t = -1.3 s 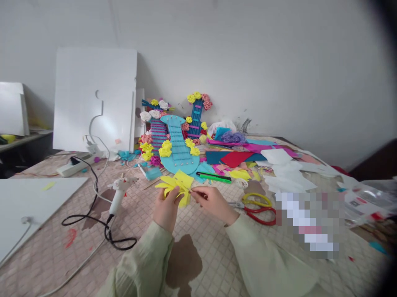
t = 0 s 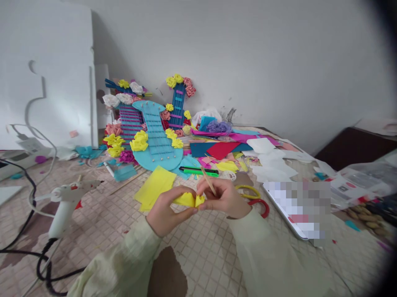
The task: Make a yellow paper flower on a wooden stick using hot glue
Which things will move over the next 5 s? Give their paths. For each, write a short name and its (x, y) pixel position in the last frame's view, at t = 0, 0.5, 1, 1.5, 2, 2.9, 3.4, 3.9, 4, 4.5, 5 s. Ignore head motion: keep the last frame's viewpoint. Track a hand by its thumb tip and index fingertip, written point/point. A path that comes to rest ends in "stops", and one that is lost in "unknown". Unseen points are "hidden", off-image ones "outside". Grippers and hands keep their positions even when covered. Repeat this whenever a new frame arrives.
yellow paper petal strip: (190, 200) (190, 196) (189, 197) (189, 200) (188, 199) (191, 194) (187, 192) (187, 189) (187, 189) (188, 193) (185, 195)
thin wooden stick: (209, 182) (213, 178) (212, 179) (212, 184) (213, 183) (209, 178) (205, 178) (205, 177) (205, 180) (199, 182) (196, 182)
left hand: (195, 210)/(199, 197) (196, 206)/(195, 194) (197, 209)/(195, 196) (197, 208)/(196, 198) (197, 208)/(194, 197) (196, 207)/(193, 196) (199, 202)/(193, 193) (190, 192)/(185, 186) (186, 189)/(185, 186) (187, 199)/(189, 189) (189, 196)/(187, 198)
right hand: (199, 209)/(200, 196) (200, 200)/(201, 191) (199, 204)/(203, 197) (199, 207)/(202, 201) (200, 209)/(204, 202) (199, 202)/(197, 180) (195, 198)/(194, 179) (196, 193)/(195, 176) (196, 194)/(194, 177) (194, 197)/(191, 179) (193, 199)/(189, 181)

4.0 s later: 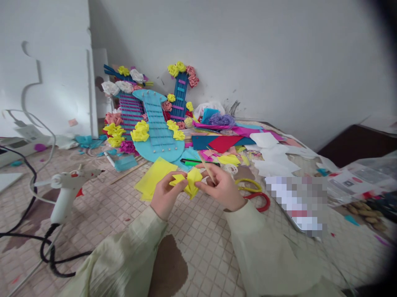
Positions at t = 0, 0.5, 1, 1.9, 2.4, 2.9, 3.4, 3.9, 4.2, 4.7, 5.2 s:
yellow paper petal strip: (189, 180) (189, 184) (187, 185) (187, 186) (185, 188) (185, 195) (184, 197) stops
thin wooden stick: (208, 171) (202, 172) (199, 173) (200, 175) (197, 176) (188, 183) (184, 184) (183, 184) (183, 184) (183, 185) (186, 184)
left hand: (188, 180)/(187, 177) (188, 189)/(190, 180) (191, 186)/(188, 188) (193, 187)/(191, 181) (189, 183)/(188, 184) (191, 186)/(192, 186) (190, 185)/(192, 185) (191, 185)/(191, 185) (190, 186)/(190, 185) (191, 185)/(191, 185) (187, 182)/(188, 186)
right hand: (198, 185)/(196, 168) (196, 188)/(193, 170) (195, 189)/(191, 172) (194, 189)/(191, 173) (199, 181)/(192, 178) (197, 187)/(190, 179) (201, 186)/(187, 183) (201, 187)/(187, 185) stops

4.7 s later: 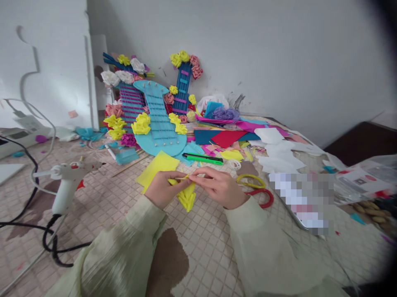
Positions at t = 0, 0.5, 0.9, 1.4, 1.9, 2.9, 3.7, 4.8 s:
right hand: (204, 182)/(188, 179) (203, 182)/(189, 181) (199, 182)/(189, 176) (195, 183)/(192, 173) (195, 181)/(193, 173) (196, 180)/(192, 174) (197, 180)/(192, 172) (196, 181)/(193, 168)

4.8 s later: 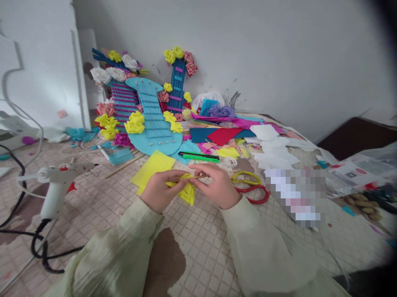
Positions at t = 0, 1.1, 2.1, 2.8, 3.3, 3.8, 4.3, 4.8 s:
yellow paper petal strip: (185, 188) (184, 185) (185, 172) (184, 173) (186, 175) (187, 175) (184, 174) (182, 173)
left hand: (188, 180)/(189, 176) (186, 182)/(187, 170) (181, 174)/(182, 163) (186, 173)/(181, 165) (188, 179)/(185, 166) (188, 183)/(187, 169) (187, 178)/(184, 168) (185, 175)/(181, 166)
right hand: (192, 179)/(188, 167) (193, 181)/(186, 168) (194, 176)/(194, 163) (192, 178)/(191, 169) (193, 176)/(196, 182) (194, 175)/(195, 181) (193, 181)/(199, 176) (195, 179)/(189, 178)

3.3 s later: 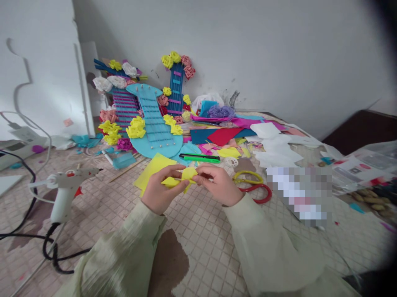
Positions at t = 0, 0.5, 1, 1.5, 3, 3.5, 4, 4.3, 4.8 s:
white hot glue gun: (67, 188) (67, 188) (67, 188) (67, 188) hidden (156, 244) (169, 228) stops

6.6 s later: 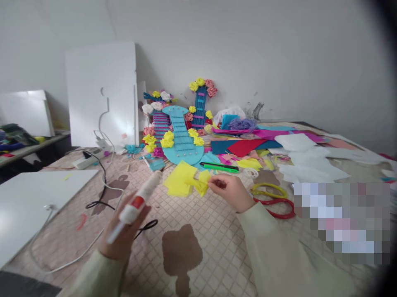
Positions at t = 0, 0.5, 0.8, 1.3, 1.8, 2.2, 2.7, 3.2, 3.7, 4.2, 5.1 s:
yellow paper petal strip: (202, 181) (201, 183) (201, 183) (198, 186) (200, 183) (194, 188) stops
thin wooden stick: (208, 183) (207, 183) (208, 183) (205, 185) (209, 183) (204, 188) (202, 187) (202, 186) (201, 186) (202, 187) (201, 190)
white hot glue gun: (136, 205) (120, 175) stops
left hand: (145, 205)/(142, 199) (128, 178)/(123, 184) unknown
right hand: (210, 184)/(208, 185) (210, 184)/(208, 186) (210, 185)/(208, 186) (207, 187)/(206, 187) (210, 185)/(209, 185) (207, 189)/(205, 189) (205, 188)/(203, 188) (205, 188)/(202, 187) (205, 187)/(202, 187) (204, 189)/(202, 187) (202, 191)/(206, 180)

